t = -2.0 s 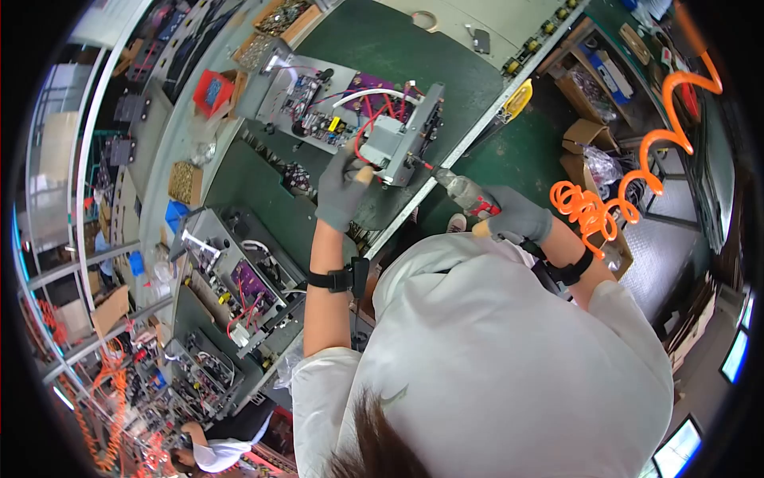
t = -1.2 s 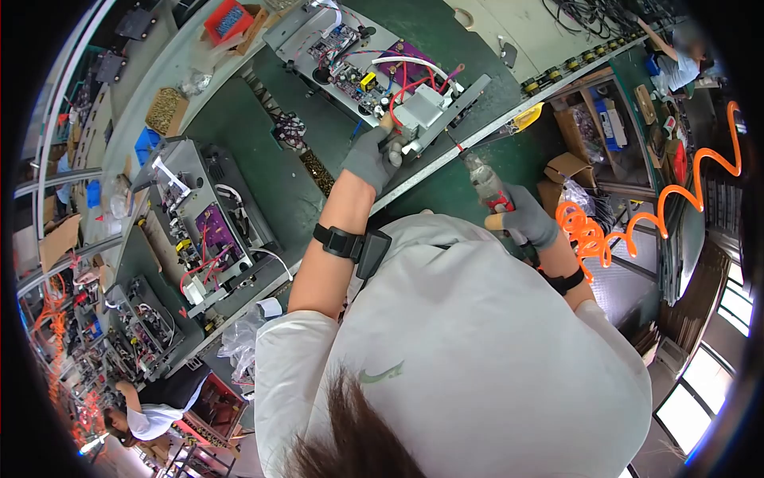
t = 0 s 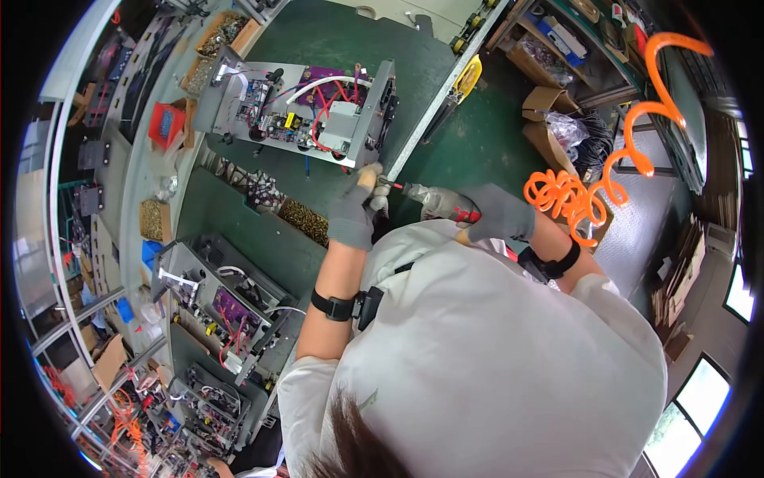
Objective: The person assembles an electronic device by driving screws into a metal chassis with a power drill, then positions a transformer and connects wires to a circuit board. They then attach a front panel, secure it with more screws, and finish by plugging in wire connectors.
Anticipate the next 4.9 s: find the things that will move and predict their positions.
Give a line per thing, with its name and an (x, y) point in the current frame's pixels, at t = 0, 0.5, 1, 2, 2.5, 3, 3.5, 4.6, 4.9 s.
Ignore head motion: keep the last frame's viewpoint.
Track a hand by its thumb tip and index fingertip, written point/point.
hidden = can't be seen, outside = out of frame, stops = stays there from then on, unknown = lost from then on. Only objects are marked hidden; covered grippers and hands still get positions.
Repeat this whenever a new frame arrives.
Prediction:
red and grey pneumatic screwdriver: (448, 204) (431, 179) (427, 177) (427, 172) (427, 173) (455, 196) (463, 193) (401, 45) (393, 51)
grey circuit breaker with red wires: (341, 124) (341, 124) (341, 124) (337, 126) (338, 123) (339, 125) (339, 125) (325, 125) (323, 107)
left hand: (369, 171)/(376, 164) (344, 182)/(351, 175) (305, 168)/(334, 161) (312, 144)/(329, 152) (320, 148)/(321, 155) (354, 170)/(371, 180) (330, 200)/(339, 195) (297, 127)/(315, 139) (286, 106)/(314, 116)
right hand: (462, 239)/(460, 212) (445, 210)/(446, 190) (438, 208)/(445, 188) (442, 199)/(442, 180) (441, 202)/(441, 183) (473, 222)/(466, 198) (484, 211)/(472, 181) (397, 42)/(391, 27) (343, 106)/(289, 93)

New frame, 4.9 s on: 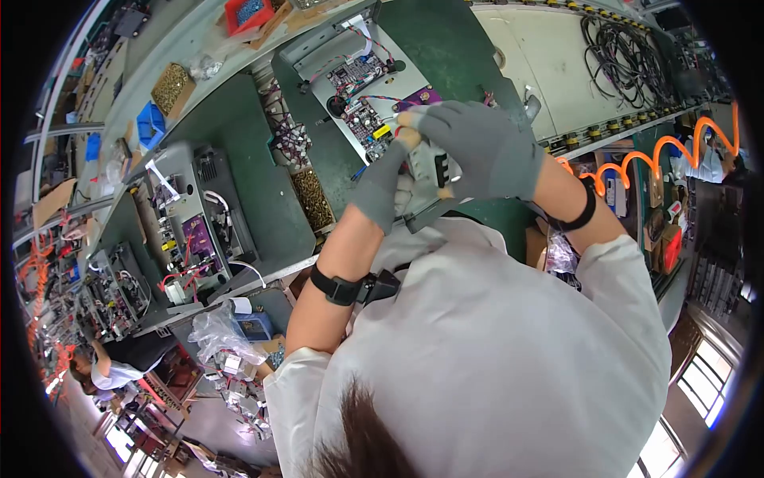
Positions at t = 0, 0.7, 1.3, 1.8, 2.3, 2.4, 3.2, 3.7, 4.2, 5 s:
grey circuit breaker with red wires: (432, 167) (465, 129) (427, 161) (430, 176) (437, 175) (435, 174) (447, 185) stops
left hand: (398, 129)/(415, 162) (426, 138)/(432, 125) (414, 182)/(414, 152) (431, 199)/(410, 159) (430, 199)/(409, 160) (430, 197)/(410, 159) (415, 187)/(452, 154) (411, 194)/(452, 163) (422, 190)/(460, 160) (414, 202)/(452, 163)
right hand: (448, 182)/(415, 128) (477, 162)/(451, 109) (438, 184)/(420, 137) (458, 177)/(434, 163) (506, 157)/(511, 132) (491, 173)/(491, 150) (493, 169)/(488, 152) (477, 162)/(497, 149) (486, 159)/(500, 150) (486, 158)/(500, 151)

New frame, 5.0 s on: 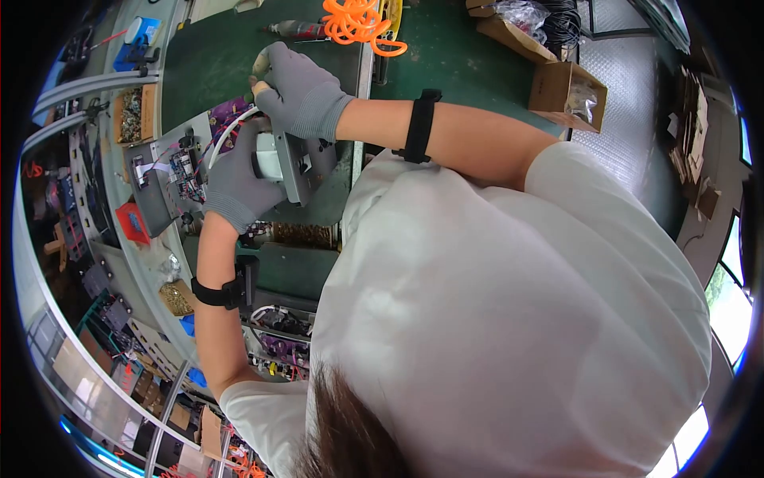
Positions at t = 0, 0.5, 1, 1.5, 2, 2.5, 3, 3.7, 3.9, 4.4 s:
grey circuit breaker with red wires: (269, 155) (271, 157) (275, 162) (283, 160) (283, 164) (284, 148) (263, 181) (246, 184) stops
grey metal chassis with circuit boards: (223, 149) (220, 157) (232, 154) (245, 159) (245, 157) (243, 140) (227, 165) (218, 174) stops
left hand: (285, 184)/(266, 126) (289, 174)/(265, 127) (279, 189)/(263, 138) (284, 189)/(267, 135) (287, 196)/(268, 145) (285, 179)/(266, 124) (291, 201)/(265, 147) (278, 203)/(250, 141) (282, 204)/(247, 145) (280, 200)/(256, 139)
right hand: (261, 92)/(270, 66) (260, 93)/(270, 71) (264, 92)/(265, 81) (276, 85)/(273, 80) (268, 84)/(268, 82) (279, 64)/(277, 60) (247, 101)/(263, 87) (243, 106)/(260, 95) unknown

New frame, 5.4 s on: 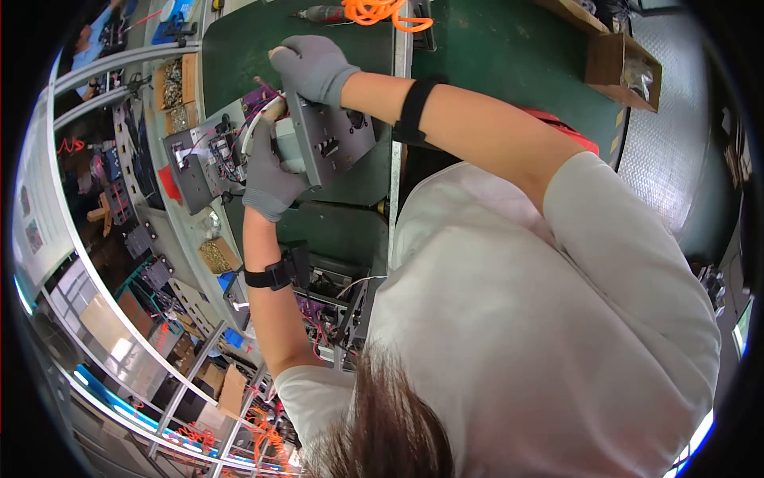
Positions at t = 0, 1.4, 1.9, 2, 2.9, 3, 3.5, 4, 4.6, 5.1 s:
grey circuit breaker with red wires: (289, 143) (293, 145) (299, 142) (302, 143) (300, 167) (303, 165) (304, 178) (310, 164) (316, 148) (317, 157)
grey metal chassis with circuit boards: (261, 143) (273, 143) (296, 139) (304, 134) (309, 136) (306, 141) (311, 137) (307, 145) (301, 162) (306, 152)
left hand: (324, 165)/(288, 101) (310, 168)/(291, 157) (315, 175)/(296, 158) (322, 188)/(297, 160) (378, 172)/(385, 145) (369, 172)/(371, 143) (370, 142)/(360, 130) (364, 156)/(365, 142) (348, 191)/(355, 170) (359, 177)/(353, 164)
right hand: (272, 54)/(281, 55) (271, 98)/(336, 99) (317, 102)/(329, 107) (333, 111)/(352, 105) (293, 156)/(283, 148) (293, 150)/(284, 149) (297, 183)/(288, 157) (306, 157)/(288, 146) (280, 127)/(302, 137) (294, 135)/(300, 149)

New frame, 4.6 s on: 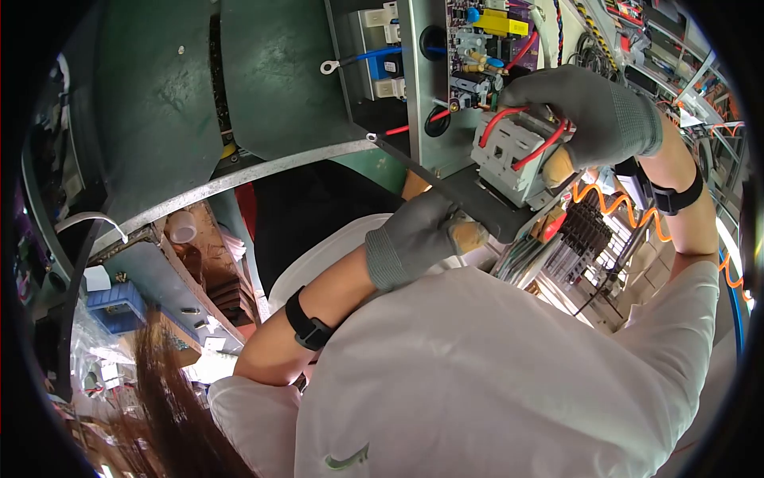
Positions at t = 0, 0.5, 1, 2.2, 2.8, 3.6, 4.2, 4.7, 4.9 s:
grey circuit breaker with red wires: (517, 158) (511, 161) (518, 158) (504, 158) (503, 162) (534, 160) (534, 160) (541, 143) (511, 91)
grey metal chassis with circuit boards: (449, 66) (448, 68) (452, 72) (439, 64) (426, 58) (545, 83) (538, 98) (518, 116) (499, 78)
left hand: (484, 231)/(489, 219) (484, 229)/(494, 214) (484, 242)/(491, 225) (477, 245)/(491, 220) (465, 250)/(472, 226) (453, 201)/(494, 110) (566, 85)/(475, 51) (489, 92)/(466, 59) (496, 45)/(443, 3)
right hand: (573, 147)/(511, 111) (556, 155)/(511, 118) (572, 142)/(510, 114) (555, 150)/(514, 114) (537, 159)/(495, 104) (567, 204)/(595, 197) (462, 166)/(462, 144) (570, 166)/(544, 113) (572, 144)/(542, 99)

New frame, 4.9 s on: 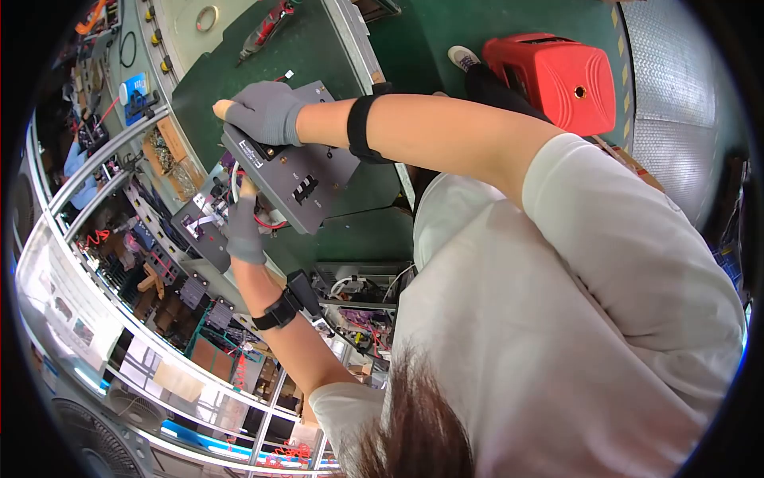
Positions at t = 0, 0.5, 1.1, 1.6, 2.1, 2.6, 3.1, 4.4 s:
grey circuit breaker with red wires: (260, 201) (265, 201) (263, 203) (268, 204) (270, 205) (275, 192) (284, 174) (287, 185)
grey metal chassis with circuit boards: (260, 180) (262, 180) (264, 173) (264, 176) (249, 190) (247, 192) (271, 178) (286, 160)
left hand: (254, 188)/(263, 189) (237, 165)/(263, 164) (245, 179)/(264, 191) (257, 176)/(262, 181) (264, 179)/(272, 175) (275, 183)/(290, 189) (286, 204)/(289, 190) (291, 203)/(262, 161)
right hand: (217, 115)/(233, 125) (216, 110)/(239, 120) (217, 105)/(238, 117) (219, 105)/(239, 120) (220, 105)/(243, 112) (227, 83)/(251, 109) (216, 88)/(249, 112) (222, 68)/(249, 89)

